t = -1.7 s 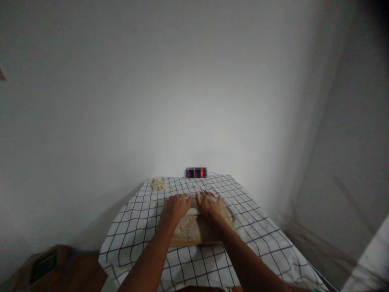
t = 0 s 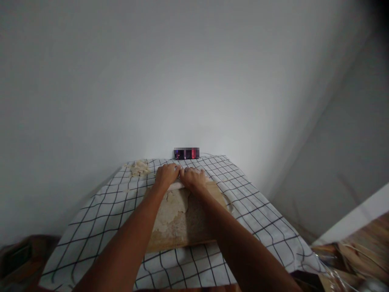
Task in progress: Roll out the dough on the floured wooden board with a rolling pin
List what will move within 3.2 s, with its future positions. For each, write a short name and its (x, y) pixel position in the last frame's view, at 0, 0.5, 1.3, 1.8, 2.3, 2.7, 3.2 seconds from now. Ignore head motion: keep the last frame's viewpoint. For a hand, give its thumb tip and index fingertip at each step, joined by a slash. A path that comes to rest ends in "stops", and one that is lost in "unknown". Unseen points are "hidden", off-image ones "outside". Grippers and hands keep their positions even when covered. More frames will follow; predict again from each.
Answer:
wooden rolling pin: (179, 185) (179, 187) (188, 195) (190, 177) (205, 167) (206, 167) (202, 168)
left hand: (179, 166)/(177, 169) (178, 171)/(174, 175) (181, 191)/(182, 183) (148, 194)/(156, 190) unknown
right hand: (183, 169)/(185, 174) (184, 177)/(185, 180) (189, 197)/(190, 192) (196, 185)/(200, 188) (214, 175)/(203, 187) stops

